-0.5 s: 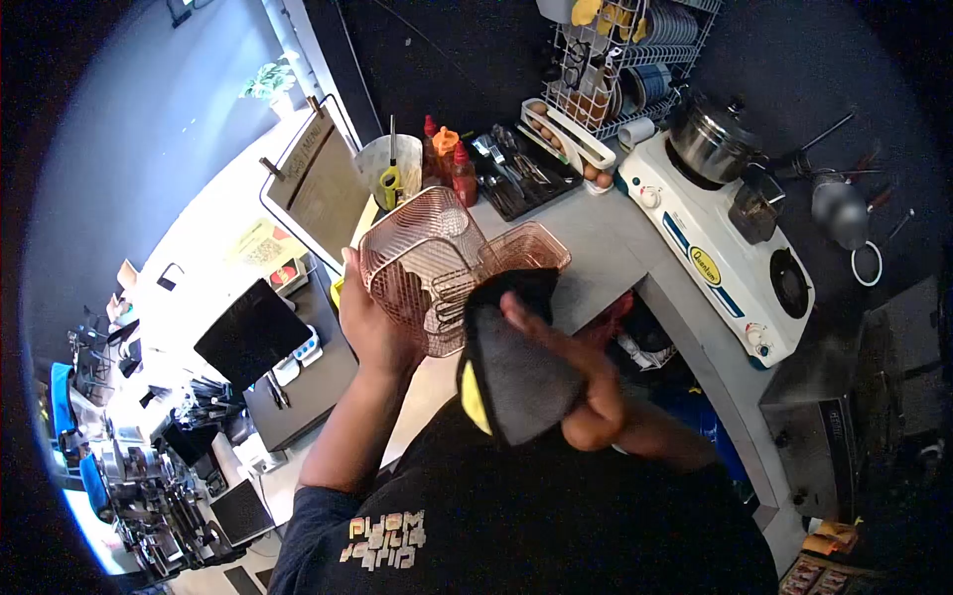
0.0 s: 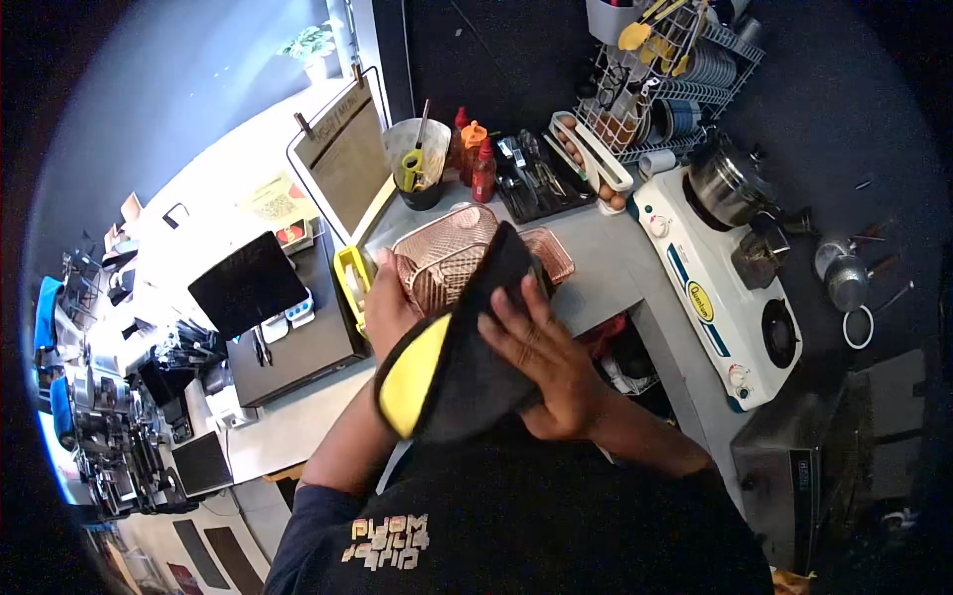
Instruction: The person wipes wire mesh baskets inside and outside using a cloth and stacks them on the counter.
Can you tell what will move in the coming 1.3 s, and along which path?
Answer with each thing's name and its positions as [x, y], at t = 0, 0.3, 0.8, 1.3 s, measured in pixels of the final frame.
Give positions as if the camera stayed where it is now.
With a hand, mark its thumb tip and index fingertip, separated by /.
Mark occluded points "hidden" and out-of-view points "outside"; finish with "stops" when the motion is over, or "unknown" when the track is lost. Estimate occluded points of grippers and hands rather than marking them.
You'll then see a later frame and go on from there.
copper wire mesh basket: [444, 260] [516, 307] [678, 314] [697, 304]
gray and yellow cloth: [459, 351] [632, 257] [705, 276] [727, 277]
left hand: [431, 263]/[423, 254] [424, 253]/[500, 238] [647, 276]/[648, 276] [678, 317]/[628, 291]
right hand: [515, 400]/[487, 312] [652, 239]/[615, 205] [711, 278]/[686, 264] [720, 298]/[712, 273]

